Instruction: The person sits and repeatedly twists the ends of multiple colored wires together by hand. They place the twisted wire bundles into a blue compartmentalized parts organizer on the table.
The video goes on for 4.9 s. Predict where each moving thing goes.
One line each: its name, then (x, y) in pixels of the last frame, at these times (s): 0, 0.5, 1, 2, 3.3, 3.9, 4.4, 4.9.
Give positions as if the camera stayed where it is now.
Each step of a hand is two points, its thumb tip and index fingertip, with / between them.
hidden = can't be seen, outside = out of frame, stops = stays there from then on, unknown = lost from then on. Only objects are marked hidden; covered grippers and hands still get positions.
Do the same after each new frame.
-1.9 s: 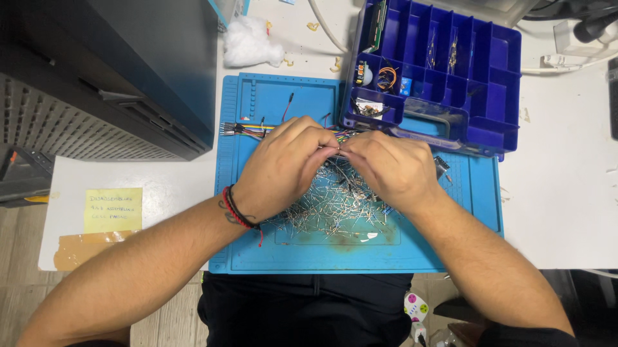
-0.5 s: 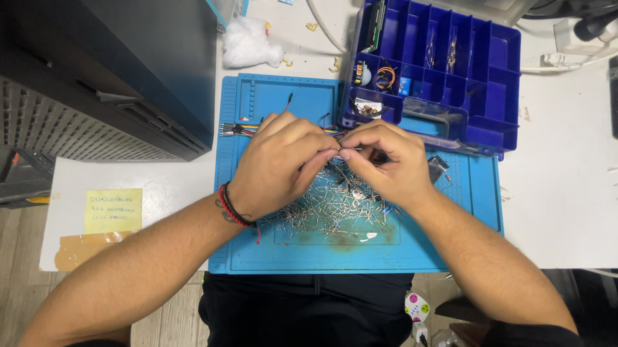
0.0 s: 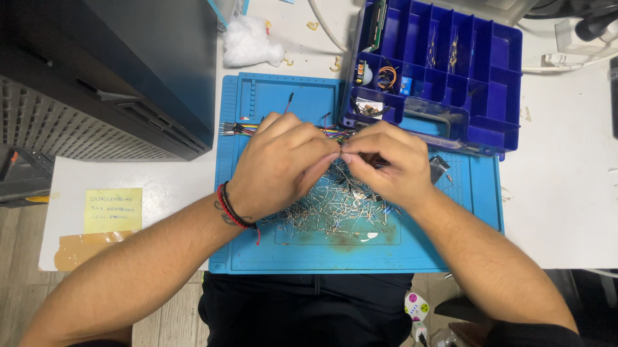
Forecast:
left hand: (334, 154)/(337, 150) (332, 149)/(337, 146) (331, 152)/(339, 148) (331, 153)/(341, 148) (292, 102)/(297, 87) outside outside outside
right hand: (342, 149)/(342, 149) (345, 147)/(345, 146) (349, 149)/(346, 150) (344, 147)/(344, 145) (496, 44)/outside (416, 97)/(411, 94) (417, 97)/(411, 97) (410, 100)/(405, 101)

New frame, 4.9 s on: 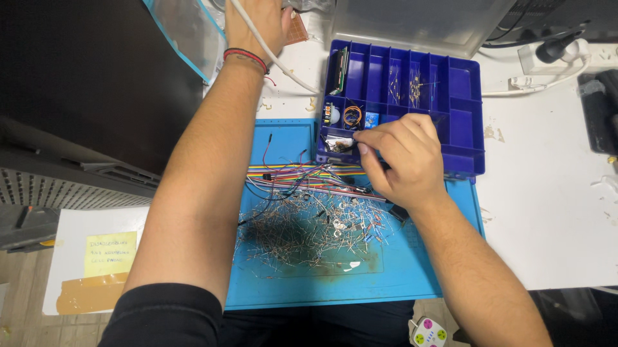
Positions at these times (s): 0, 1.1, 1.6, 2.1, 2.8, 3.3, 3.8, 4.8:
right hand: (363, 139)/(358, 140) (364, 138)/(360, 140) (362, 139)/(356, 138) (361, 140)/(355, 139) (362, 140)/(357, 139) (362, 140)/(356, 139) (362, 140)/(357, 140) (305, 210)/(304, 198)

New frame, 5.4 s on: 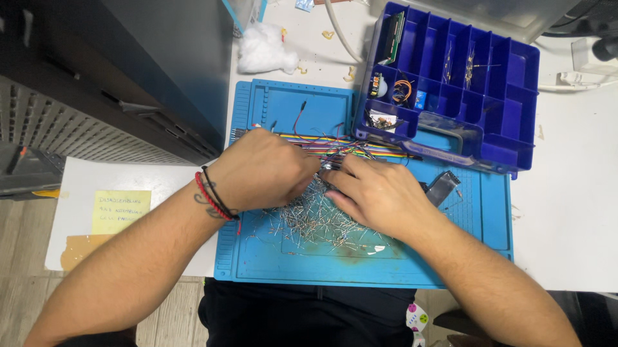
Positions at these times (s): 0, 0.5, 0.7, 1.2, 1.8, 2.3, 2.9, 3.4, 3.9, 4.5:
small thin wire piece: hidden (331, 176) (334, 178) (348, 180) (353, 176) (351, 186) (355, 176) (354, 178) (355, 177) (353, 169)
left hand: (297, 175)/(295, 177) (316, 177)/(310, 178) (326, 179)/(325, 174) (340, 176)/(344, 177) (346, 174)/(353, 172) (346, 180)/(352, 183) (351, 177)/(357, 174) (349, 181)/(354, 181) (348, 179)/(354, 180) (346, 172)/(354, 166)
right hand: (331, 193)/(333, 182) (341, 181)/(338, 177) (341, 181)/(337, 179) (346, 181)/(348, 179) (356, 174)/(354, 177) (352, 185)/(353, 193) (353, 175)/(356, 175) (355, 176)/(360, 177) (354, 174)/(357, 176) (358, 166)/(358, 167)

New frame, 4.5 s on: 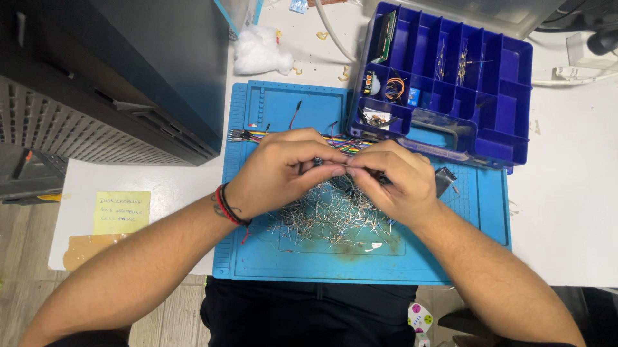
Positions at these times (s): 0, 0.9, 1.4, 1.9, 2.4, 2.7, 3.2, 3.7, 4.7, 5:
left hand: (339, 169)/(347, 163) (337, 172)/(340, 169) (341, 167)/(349, 165) (337, 166)/(342, 168) (338, 166)/(342, 165) (337, 165)/(336, 164) (336, 167)/(340, 164) (332, 166)/(341, 164) (336, 158)/(338, 146) (334, 155)/(335, 145)
right hand: (351, 163)/(351, 164) (355, 157)/(353, 156) (350, 166)/(350, 161) (352, 164)/(350, 164) (354, 163)/(351, 163) (354, 161)/(350, 166) (349, 166)/(352, 165) (352, 166)/(351, 169) (515, 78)/(521, 27) (506, 96)/(497, 46)

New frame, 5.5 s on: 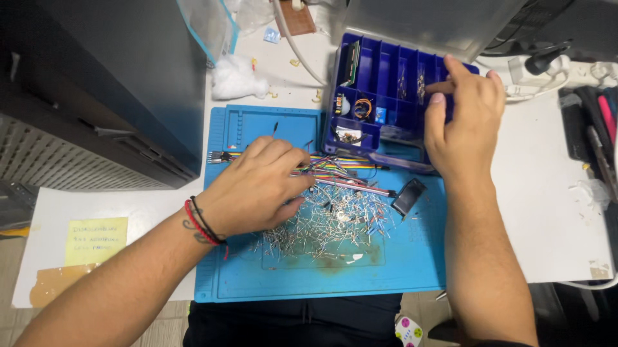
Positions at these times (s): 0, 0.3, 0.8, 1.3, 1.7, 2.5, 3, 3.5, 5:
small thin wire piece: hidden hidden hidden (314, 175) (323, 168) (323, 183) (314, 170) (326, 180) (328, 182)
bundle of multicolored jumper wires: (319, 169) (310, 165) (304, 163) (312, 162) stops
left hand: (298, 194)/(305, 179) (292, 165)/(289, 167) (296, 181)/(283, 183) (306, 180)/(305, 173) (317, 177)/(314, 166) (314, 182)/(321, 177) (304, 172)/(311, 164) (315, 182)/(321, 170) (315, 181)/(321, 180)
right hand: (438, 95)/(447, 58) (346, 169)/(341, 160) (313, 196)/(318, 181) (315, 178)/(319, 176) (327, 173)/(335, 169) (325, 182)/(323, 182) (356, 175)/(361, 174) (331, 182)/(334, 179) (331, 181)/(333, 183)

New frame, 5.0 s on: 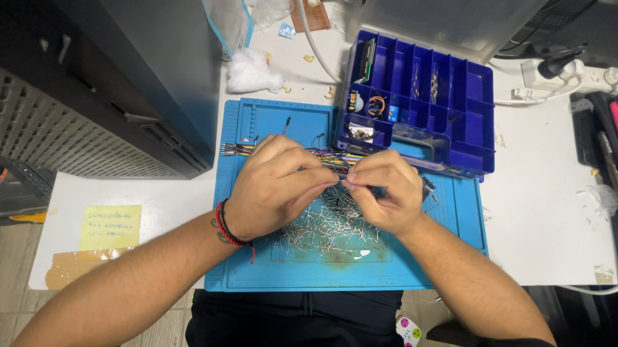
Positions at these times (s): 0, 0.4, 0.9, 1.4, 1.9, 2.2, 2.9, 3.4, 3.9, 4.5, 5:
small thin wire piece: (343, 179) (340, 181) (340, 180) (341, 177) (430, 102) (460, 80) hidden hidden hidden hidden hidden
left hand: (330, 178)/(337, 177) (329, 175)/(335, 177) (329, 176)/(333, 176) (328, 170)/(333, 171) (326, 166)/(328, 144) (329, 171)/(329, 161) (315, 203)/(319, 187) (306, 179)/(300, 173) (310, 179)/(310, 167) (302, 176)/(309, 165) (298, 167)/(306, 164)
right hand: (346, 178)/(347, 181) (340, 182)/(341, 182) (341, 180)/(343, 180) (345, 177)/(344, 179) (432, 102)/(431, 105) (464, 86)/(466, 82) (436, 100)/(452, 131) (345, 201)/(344, 184) (337, 174)/(335, 172) (333, 184)/(321, 153) (331, 188)/(318, 146)

